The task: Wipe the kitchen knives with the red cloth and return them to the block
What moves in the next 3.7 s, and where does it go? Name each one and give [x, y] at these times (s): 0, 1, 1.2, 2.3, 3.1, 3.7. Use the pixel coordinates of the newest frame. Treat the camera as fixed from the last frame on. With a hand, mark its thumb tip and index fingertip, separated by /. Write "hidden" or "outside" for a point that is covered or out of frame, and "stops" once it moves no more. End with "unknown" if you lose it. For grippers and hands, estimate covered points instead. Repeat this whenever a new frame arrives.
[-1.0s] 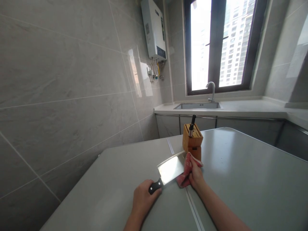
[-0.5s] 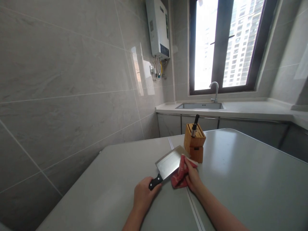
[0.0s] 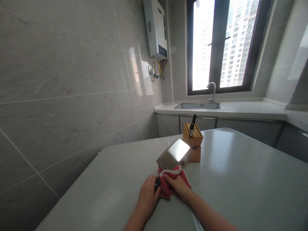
steel cleaver with black handle: [171, 158] [169, 158] [169, 158] [165, 157] [155, 156] [170, 160]
left hand: [160, 185]/[161, 182] [167, 189]/[167, 188] [167, 189]/[167, 188] [166, 187]/[165, 189] [161, 181]/[160, 181] [169, 191]/[170, 189]

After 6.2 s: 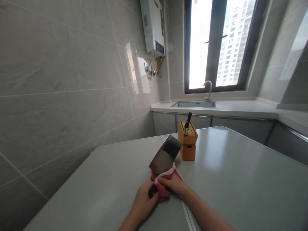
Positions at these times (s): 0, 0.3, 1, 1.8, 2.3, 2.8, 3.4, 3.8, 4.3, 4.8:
left hand: [161, 190]/[161, 190] [161, 192]/[162, 190] [161, 190]/[161, 188] [158, 186]/[157, 188] [157, 185]/[156, 187] [159, 187]/[157, 189] [161, 191]/[162, 188] [160, 189]/[159, 189] [159, 186]/[158, 187] [158, 185]/[157, 185]
right hand: [159, 179]/[157, 175] [160, 176]/[158, 169] [160, 174]/[158, 170] [161, 173]/[159, 168] [161, 172]/[159, 168] [160, 177]/[158, 170] [160, 176]/[159, 171] [161, 174]/[159, 171] stops

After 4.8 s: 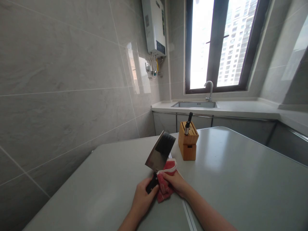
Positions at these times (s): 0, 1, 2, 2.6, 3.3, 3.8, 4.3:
steel cleaver with black handle: [160, 155] [163, 161] [166, 158] stops
left hand: [159, 184]/[158, 184] [161, 189]/[162, 189] [160, 188]/[160, 187] [159, 189]/[158, 190] stops
right hand: [162, 172]/[160, 169] [157, 184]/[156, 170] unknown

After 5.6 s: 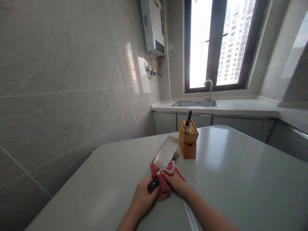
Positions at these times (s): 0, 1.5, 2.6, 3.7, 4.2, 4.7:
steel cleaver with black handle: [165, 157] [165, 156] [169, 156] [160, 152] [169, 156] [170, 154]
left hand: [159, 185]/[158, 187] [159, 185]/[158, 186] [159, 185]/[156, 186] [154, 179]/[151, 181] [157, 184]/[157, 183] [157, 180]/[156, 183]
right hand: [161, 171]/[160, 164] [162, 170]/[159, 165] [164, 168]/[162, 164] [164, 166]/[162, 165] [159, 183]/[157, 176] [160, 178]/[157, 172]

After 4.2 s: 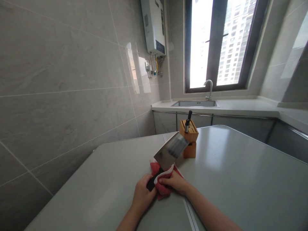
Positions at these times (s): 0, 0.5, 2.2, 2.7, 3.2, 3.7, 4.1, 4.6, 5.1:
steel cleaver with black handle: [169, 155] [170, 154] [156, 150] [160, 150] [161, 150] [162, 149] [164, 149] [166, 149] [171, 152]
left hand: [157, 183]/[157, 182] [157, 178]/[156, 182] [158, 179]/[161, 185] [156, 178]/[159, 190] [159, 180]/[161, 187] [161, 179]/[164, 186] [162, 180]/[164, 183] [164, 183]/[166, 185] [164, 183]/[166, 184]

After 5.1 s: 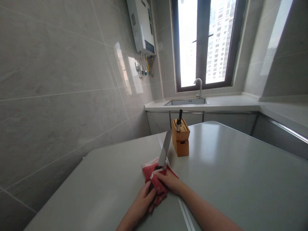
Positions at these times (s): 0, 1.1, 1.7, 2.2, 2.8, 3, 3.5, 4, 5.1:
steel cleaver with black handle: [164, 152] [161, 153] [161, 153] [163, 153] [163, 153] [164, 152] [163, 152] [161, 153] [157, 152]
left hand: [158, 186]/[161, 185] [159, 188]/[155, 179] [155, 186]/[155, 179] [148, 177]/[157, 199] [155, 183]/[156, 189] [153, 183]/[154, 186] [151, 179]/[155, 190] [157, 189]/[158, 185] [155, 186]/[154, 188]
right hand: [155, 173]/[152, 171] [155, 170]/[152, 171] [153, 178]/[152, 172] [153, 177]/[151, 175] [153, 180]/[151, 174] [153, 178]/[151, 174] [154, 175]/[151, 173] [153, 178]/[152, 176] [154, 172]/[151, 173]

